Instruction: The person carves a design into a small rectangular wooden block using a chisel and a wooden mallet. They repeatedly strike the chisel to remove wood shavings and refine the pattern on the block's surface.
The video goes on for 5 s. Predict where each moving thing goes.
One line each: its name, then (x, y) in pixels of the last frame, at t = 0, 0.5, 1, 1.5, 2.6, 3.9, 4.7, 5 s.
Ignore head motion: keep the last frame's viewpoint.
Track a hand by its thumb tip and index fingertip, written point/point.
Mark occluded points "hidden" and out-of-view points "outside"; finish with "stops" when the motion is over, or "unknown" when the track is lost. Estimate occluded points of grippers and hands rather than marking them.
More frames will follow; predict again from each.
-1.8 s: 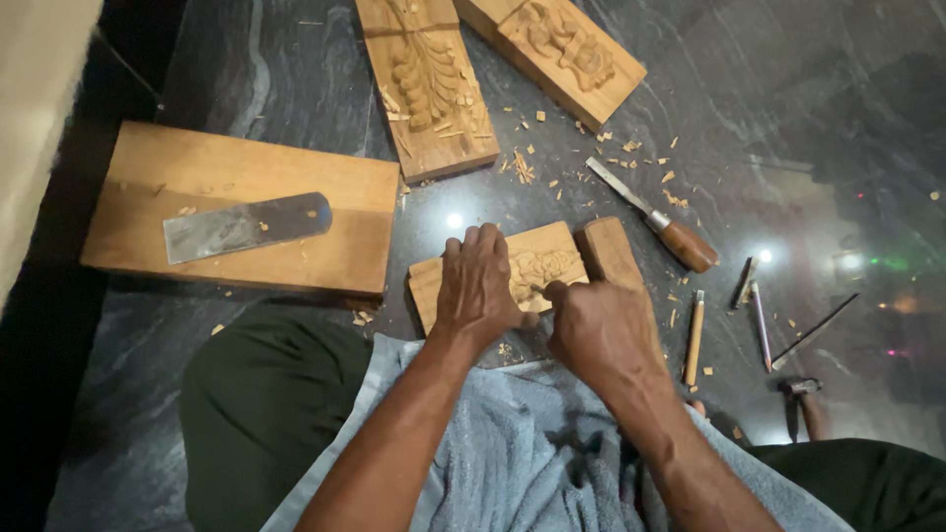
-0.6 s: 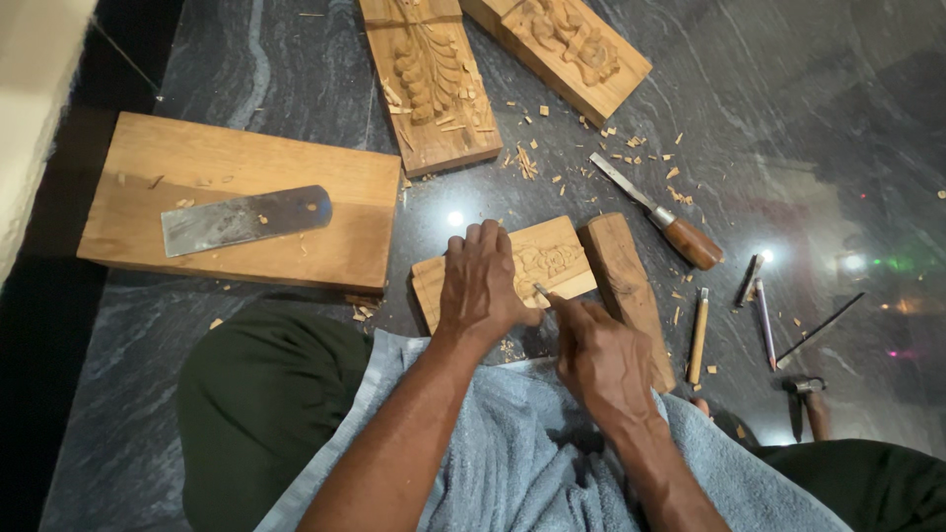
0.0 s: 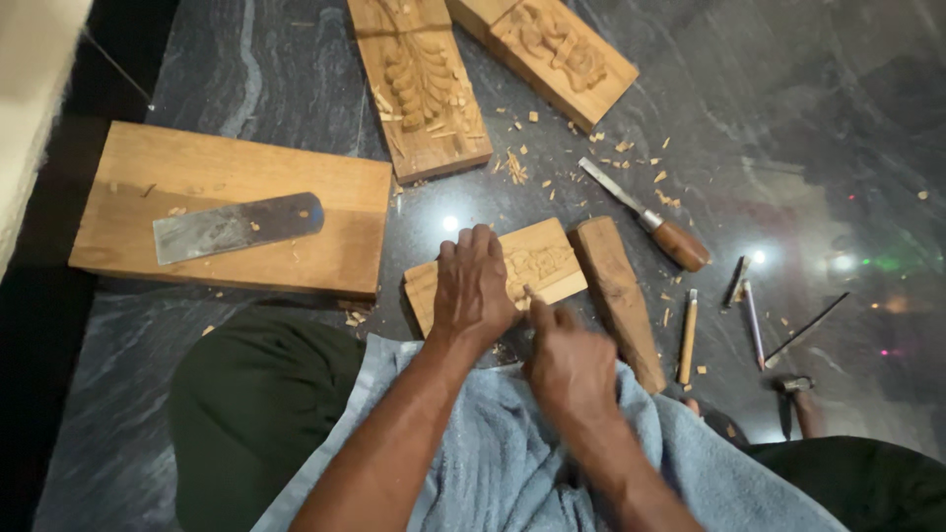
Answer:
small pale carved wooden block: (500, 276) (500, 277) (499, 275) (501, 277) (502, 280) (526, 307) (520, 249) (520, 264)
thin metal chisel: (534, 297) (550, 298) (537, 293) (561, 286) (571, 290) hidden (650, 320) (654, 316)
left hand: (522, 293)/(495, 244) (532, 325)/(492, 244) (533, 312)/(495, 243) (530, 325)/(496, 243) (530, 324)/(500, 251) (508, 340)/(473, 245) (509, 293)/(471, 202) (508, 303)/(469, 241)
right hand: (546, 338)/(537, 307) (569, 338)/(555, 298) (550, 333)/(544, 303) (579, 322)/(564, 286) (591, 321)/(575, 285) (609, 327)/(601, 308) (666, 313)/(664, 292) (662, 313)/(658, 291)

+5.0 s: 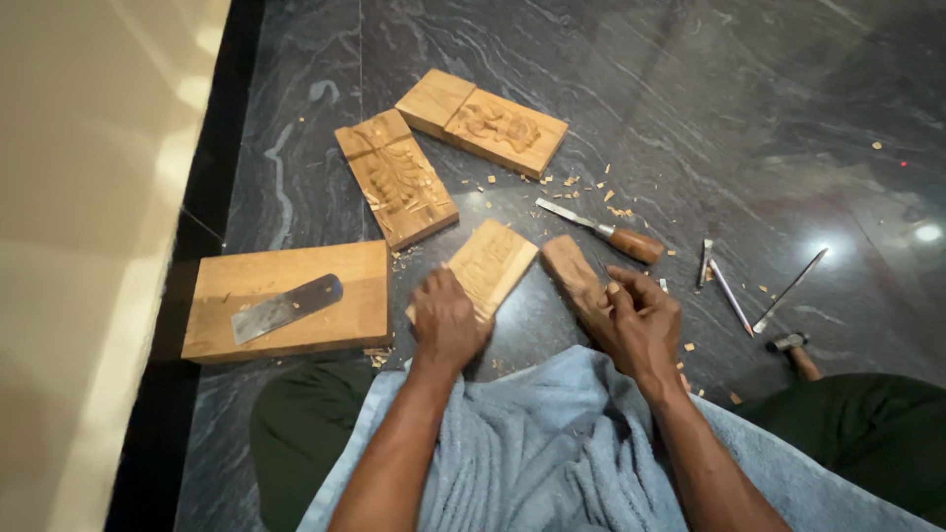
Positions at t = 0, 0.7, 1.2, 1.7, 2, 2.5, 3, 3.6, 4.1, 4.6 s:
small pale carved wooden block: (479, 276) (474, 250) (505, 339) (489, 266) (525, 416) (475, 272) (457, 302) stops
thin metal chisel: (609, 293) (635, 270) (621, 268) (641, 253) (645, 250) (656, 243) hidden hidden (779, 361) (945, 357)
light blue towel: (540, 448) (540, 448) (540, 448) (540, 448) (540, 448) (540, 448) (540, 448) (546, 472) (528, 488) (596, 463)
left hand: (493, 313)/(447, 272) (462, 281)/(452, 213) (468, 370)/(478, 329) (474, 296)/(484, 248) (476, 419)/(513, 403) (458, 306)/(472, 245) (464, 361)/(447, 298) (375, 395)/(378, 372) (173, 462)/(147, 467) (591, 469)/(577, 426)
right hand: (613, 288)/(608, 271) (639, 281)/(635, 265) (624, 275)/(617, 259) (644, 268)/(640, 252) (649, 263)/(646, 251) (661, 258)/(660, 243) (578, 316)/(597, 315) (755, 439)/(767, 412) (789, 390)/(798, 371) (937, 383)/outside

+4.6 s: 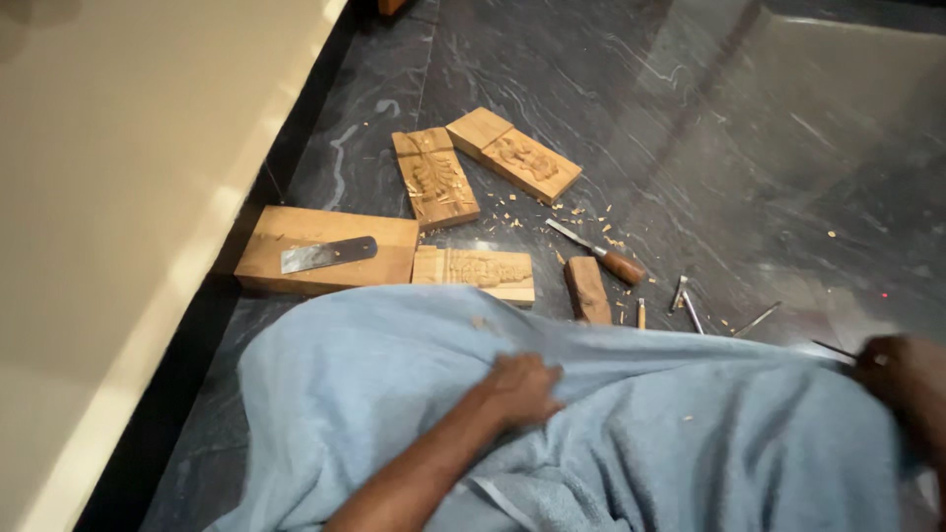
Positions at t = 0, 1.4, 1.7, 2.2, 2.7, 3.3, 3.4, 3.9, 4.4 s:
small pale carved wooden block: (473, 275) (459, 279) (458, 289) (473, 289) (472, 275) (473, 276) (467, 271) stops
thin metal chisel: (838, 352) (566, 271) (534, 272) (544, 279) (543, 290) hidden hidden hidden hidden
light blue towel: (562, 429) (489, 405) stops
left hand: (559, 408)/(552, 379) (474, 300)/(450, 234) (479, 315)/(468, 254) (468, 318)/(487, 246) (486, 304)/(481, 242) (461, 280)/(448, 245) (450, 262)/(436, 237) (437, 247)/(428, 239) (440, 248)/(430, 237)
right hand: (831, 370)/(846, 362) (571, 274)/(562, 275) (535, 284)/(537, 295) (549, 284)/(542, 292) (550, 301)/(545, 294) (681, 202)/(679, 214) (675, 191)/(673, 200) (699, 112)/(698, 115) (678, 117)/(676, 109)

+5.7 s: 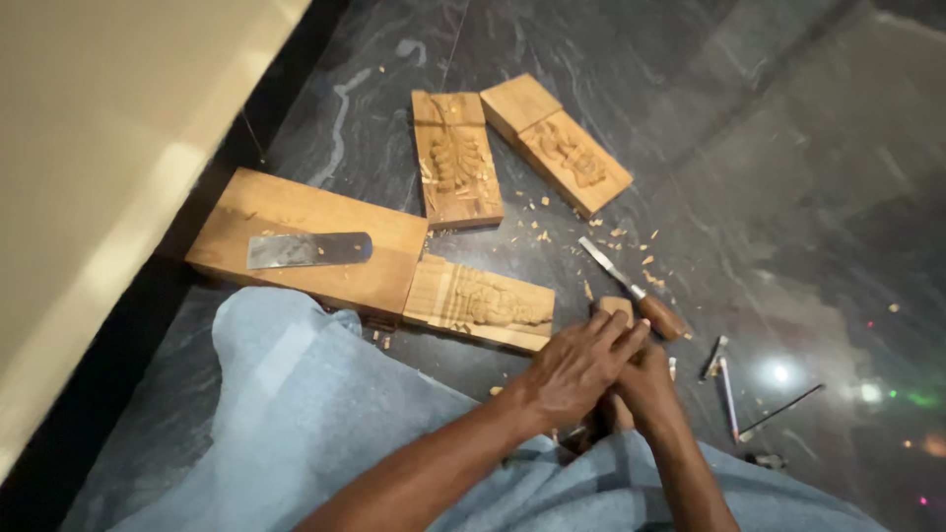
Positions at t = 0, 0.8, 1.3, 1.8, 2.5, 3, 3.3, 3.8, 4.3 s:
small wooden-handled chisel: hidden (601, 330) (582, 321) (574, 324) (570, 324) (570, 319) (492, 270) (489, 278) (488, 285)
left hand: (603, 366)/(641, 320) (606, 347)/(616, 294) (630, 340)/(624, 302) (620, 347)/(619, 307) (613, 338)/(617, 320) (622, 310)/(622, 297) (508, 251)/(507, 237) (497, 282)/(496, 275) (501, 300)/(498, 299)
right hand: (605, 349)/(599, 335) (661, 335)/(664, 306) (613, 408)/(634, 364) (615, 394)/(628, 378) (607, 390)/(631, 375) (606, 391)/(623, 372) (595, 397)/(625, 371) (588, 406)/(618, 379) (584, 407)/(614, 380)

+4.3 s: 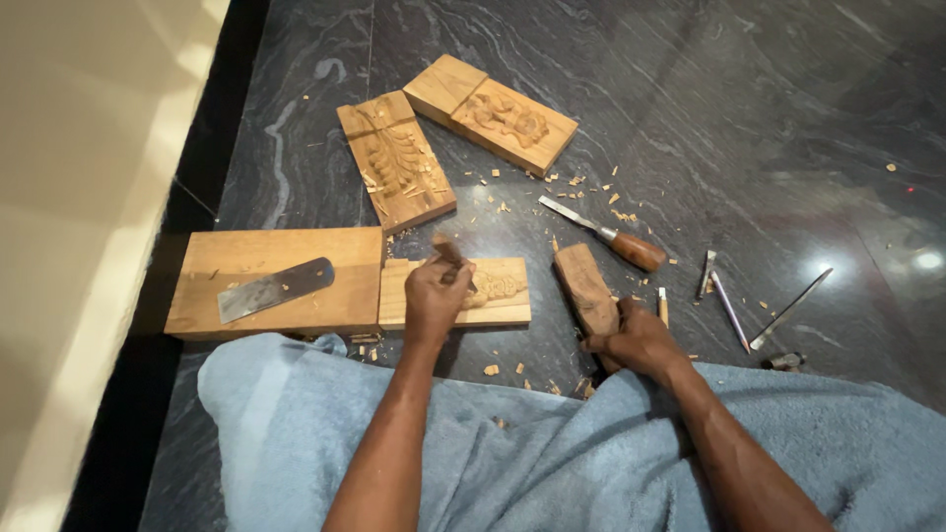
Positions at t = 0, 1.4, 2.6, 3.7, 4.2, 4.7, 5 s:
wooden mallet: (591, 301) (681, 252) (677, 262) (646, 271) (637, 258) (504, 166) (465, 195)
small wooden-handled chisel: (454, 260) (457, 275) (444, 259) (457, 281) stops
left hand: (470, 270)/(468, 270) (477, 278)/(477, 275) (470, 259)/(459, 259) (484, 281)/(484, 285) stops
right hand: (586, 347)/(615, 311) (653, 291)/(675, 259) (645, 288)/(662, 264) (622, 302)/(644, 275) (611, 295)/(638, 256) (536, 228)/(544, 149) (506, 222)/(468, 163)

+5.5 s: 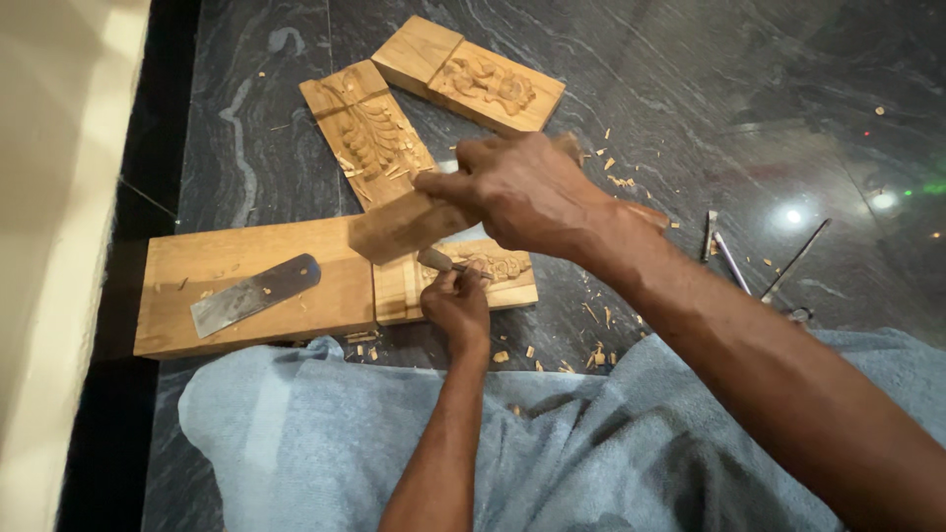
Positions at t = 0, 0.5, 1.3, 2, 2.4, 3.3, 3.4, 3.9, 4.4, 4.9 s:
wooden mallet: (451, 202) (450, 208) (453, 205) (520, 206) (621, 215) (545, 192) (485, 183) (450, 204) (456, 212) (462, 219)
small wooden-handled chisel: (449, 266) (453, 265) (459, 261) (477, 260) (451, 270) (460, 267) (459, 265) (462, 265) stops
right hand: (476, 200)/(426, 180) (458, 199)/(417, 186) (470, 205)/(428, 184) (546, 214)/(518, 170) (627, 264)/(647, 187) (577, 239)/(566, 158) (532, 215)/(497, 149) (473, 195)/(424, 174) (478, 197)/(429, 184) (476, 206)/(434, 192)

